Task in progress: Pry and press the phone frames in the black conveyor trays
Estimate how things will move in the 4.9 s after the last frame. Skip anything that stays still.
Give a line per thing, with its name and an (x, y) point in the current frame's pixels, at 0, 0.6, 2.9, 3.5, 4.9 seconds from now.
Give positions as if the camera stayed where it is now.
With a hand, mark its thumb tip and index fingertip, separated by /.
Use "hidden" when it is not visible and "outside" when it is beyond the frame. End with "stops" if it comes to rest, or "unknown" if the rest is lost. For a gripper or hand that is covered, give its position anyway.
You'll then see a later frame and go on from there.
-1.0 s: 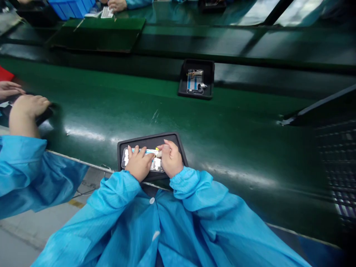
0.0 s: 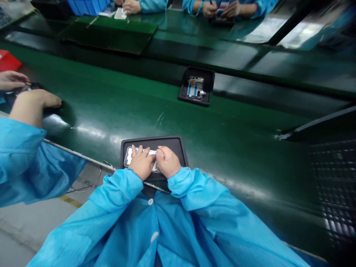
cream plastic pry tool: (163, 153) (164, 151) (239, 173) (163, 155) hidden
black tray with phone frame: (196, 86) (196, 86) (261, 150) (254, 151) (254, 151)
right hand: (156, 149)/(154, 148) (172, 142)/(170, 140) (241, 154)/(235, 152) (168, 149)/(168, 145) (147, 154)/(147, 155)

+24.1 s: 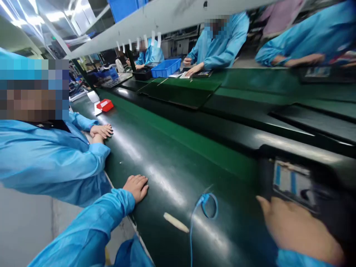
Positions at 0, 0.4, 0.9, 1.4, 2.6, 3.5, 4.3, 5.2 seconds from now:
cream plastic pry tool: (176, 222) (178, 220) (176, 211) (174, 219) (173, 211) stops
black tray with yellow-tabbed phone frame: (295, 185) (260, 221) (264, 223) stops
blue anti-static strap with cord: (209, 205) (209, 205) (202, 204) (200, 261) outside outside outside outside
left hand: (147, 186)/(148, 180) (181, 222)/(180, 206) (174, 222)/(178, 209) (175, 233)/(175, 213) outside unknown
right hand: (259, 202)/(265, 208) (215, 234)/(223, 241) (210, 201)/(211, 194) (208, 257)/(209, 241) outside/(156, 246) outside outside outside

